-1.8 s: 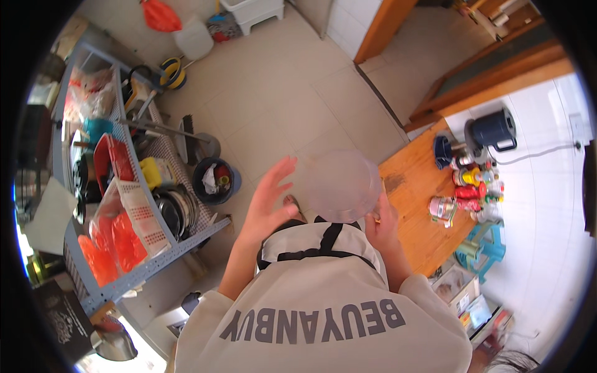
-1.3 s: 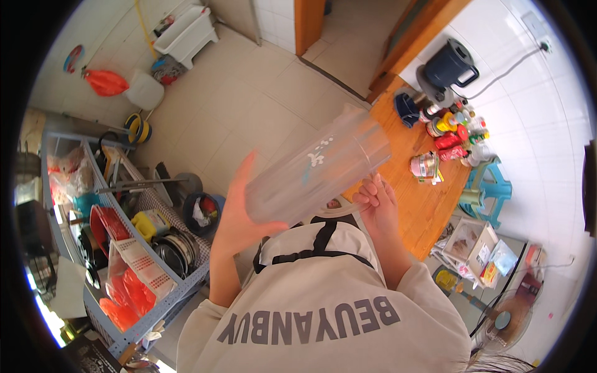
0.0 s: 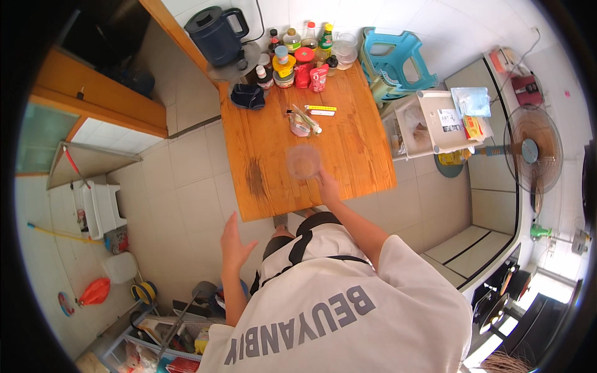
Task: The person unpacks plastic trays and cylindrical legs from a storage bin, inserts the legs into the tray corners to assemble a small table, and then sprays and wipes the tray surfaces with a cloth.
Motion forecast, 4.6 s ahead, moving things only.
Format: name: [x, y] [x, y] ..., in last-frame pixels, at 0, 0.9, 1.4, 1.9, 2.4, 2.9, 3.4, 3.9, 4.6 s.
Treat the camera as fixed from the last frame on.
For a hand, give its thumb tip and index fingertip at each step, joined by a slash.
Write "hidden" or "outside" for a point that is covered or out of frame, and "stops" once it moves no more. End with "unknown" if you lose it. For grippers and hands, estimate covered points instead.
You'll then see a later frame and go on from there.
clear plastic pitcher: [303, 162] [299, 159] [293, 165] [276, 161] [263, 133] stops
light blue plastic pouch: [471, 101] [471, 101] [471, 101] [471, 101] [471, 101] [471, 101] [468, 98] [450, 129] [436, 176]
left hand: [255, 242]/[235, 213] [294, 177]/[291, 187] [288, 176]/[293, 185] [260, 169]/[261, 175] [240, 135]/[245, 145] [223, 153]/[236, 158] [285, 180]/[294, 183] [425, 156]/[418, 116] [431, 196]/[426, 169]
right hand: [316, 176]/[320, 166] [348, 261]/[360, 257] [368, 259]/[367, 257] [391, 241]/[388, 236] [382, 268]/[382, 265] [449, 191]/[450, 191] [474, 104]/[482, 98] [464, 136]/[465, 131] [463, 202]/[451, 192]

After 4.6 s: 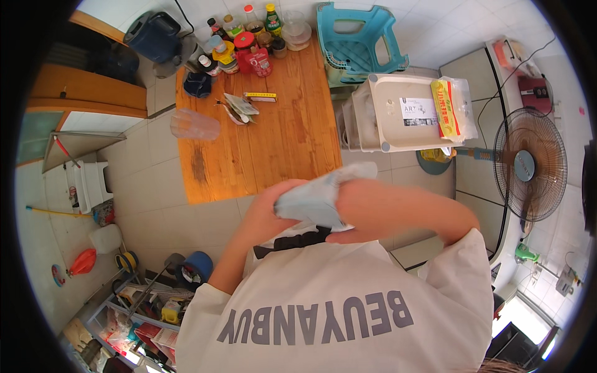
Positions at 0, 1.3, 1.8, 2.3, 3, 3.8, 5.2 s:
light blue plastic pouch: [319, 197] [312, 182] [313, 186] [325, 191] [323, 202] [311, 186] [228, 150]
left hand: [307, 221]/[308, 185] [323, 214]/[314, 167] [313, 221]/[299, 170] [316, 229]/[307, 178] [320, 233]/[313, 185] [271, 185]/[282, 167] [227, 193]/[228, 198]
right hand: [346, 241]/[334, 222] [323, 232]/[324, 194] [328, 238]/[324, 187] [352, 182]/[356, 161] [360, 218]/[351, 214] [339, 187]/[338, 181] [450, 128]/[477, 134]

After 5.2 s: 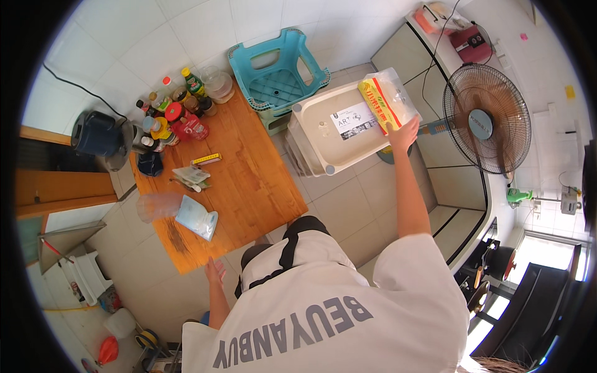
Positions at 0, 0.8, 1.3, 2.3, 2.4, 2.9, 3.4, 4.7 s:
clear plastic pitcher: [159, 206] [159, 206] [159, 206] [159, 206] [159, 206] [156, 204] [141, 194] [138, 195]
yellow-labeled pack of plastic bags: [387, 101] [388, 98] [395, 103] [191, 258] [196, 251] [200, 249] [198, 252] [166, 224]
left hand: [209, 256]/[212, 259] [228, 259]/[229, 261] [230, 255]/[228, 256] [179, 263]/[194, 266] [188, 257]/[199, 260] [194, 258]/[201, 262] [190, 263]/[194, 260] [153, 228]/[154, 226]
right hand: [390, 124]/[420, 118] [410, 113]/[404, 116] [420, 92]/[417, 94] [202, 257]/[202, 256] [210, 250]/[210, 249] [154, 217]/[139, 194] [138, 205]/[123, 180] [214, 217]/[218, 200]

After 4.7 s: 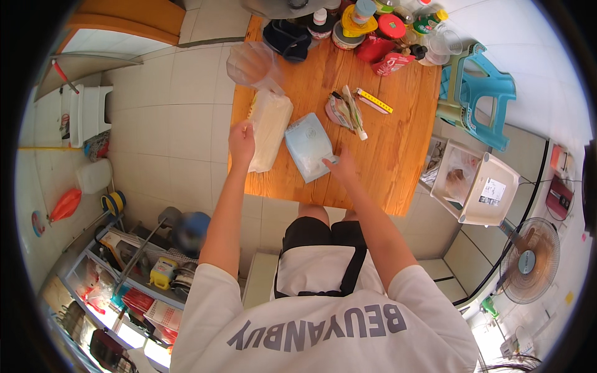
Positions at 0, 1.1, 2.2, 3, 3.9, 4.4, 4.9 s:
light blue plastic pouch: [310, 146] [239, 142] [269, 134] stops
yellow-labeled pack of plastic bags: [266, 129] [254, 160] stops
small container with sachets: [345, 110] [345, 110] [338, 101] [303, 83] stops
small yellow and white box: [374, 102] [374, 102] [374, 102] [368, 96] [309, 175] [304, 153] [304, 151]
left hand: [247, 126]/[248, 123] [237, 150]/[235, 143] [266, 187]/[259, 182] [263, 201]/[260, 194] [298, 188]/[289, 174] [301, 154]/[288, 148] [296, 156]/[284, 151]
right hand: [326, 160]/[342, 145] [307, 181]/[316, 158] [345, 105]/[349, 109] [375, 110]/[380, 95] [324, 167]/[320, 153] [352, 192]/[357, 179] [376, 227]/[381, 215]

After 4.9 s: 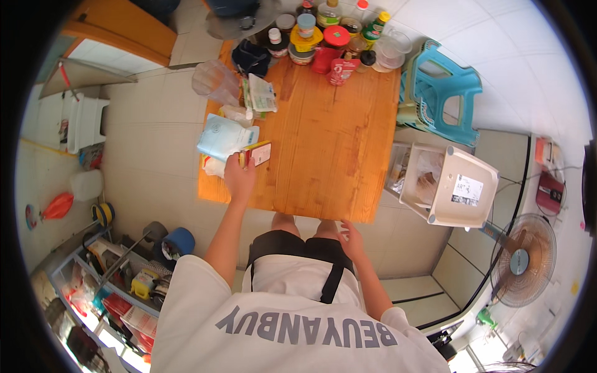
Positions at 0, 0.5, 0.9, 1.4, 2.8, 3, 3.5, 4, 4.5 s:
small yellow and white box: [257, 154] [221, 145] stops
left hand: [249, 159]/[240, 155] [210, 140]/[208, 140] [210, 141]/[192, 135] [257, 180]/[241, 165] [408, 216]/[407, 221] [409, 205]/[411, 209] [415, 194]/[421, 197] [413, 195]/[418, 197] [407, 188]/[399, 186]
right hand: [338, 233]/[343, 220] [351, 239]/[354, 229] [350, 236]/[353, 225] [439, 228]/[449, 225] [424, 221]/[425, 214] [421, 221]/[422, 216] [419, 221]/[418, 218] [422, 220]/[420, 216] [455, 159]/[454, 146]

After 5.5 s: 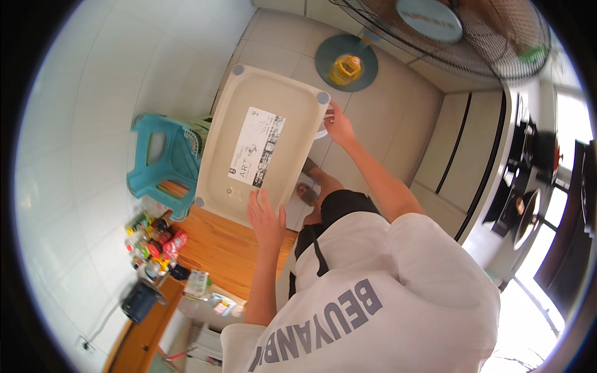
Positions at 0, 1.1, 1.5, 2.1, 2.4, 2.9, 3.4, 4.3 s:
beige tiered plastic cart: [261, 146] [263, 145] [260, 144] [256, 143] [249, 149] [248, 155] [258, 150] [255, 143]
left hand: [279, 207]/[265, 190] [313, 108]/[316, 91] [308, 103]/[316, 89] [322, 115]/[317, 91] [262, 158]/[240, 147] [211, 127]/[209, 123] [245, 91]/[249, 91] [257, 89]/[259, 88]
right hand: [329, 121]/[330, 103] [309, 106]/[307, 99] [300, 106]/[299, 100] [359, 139]/[360, 119] [365, 107]/[360, 84] [251, 75]/[243, 58] [257, 78]/[245, 71] [262, 78]/[248, 75]

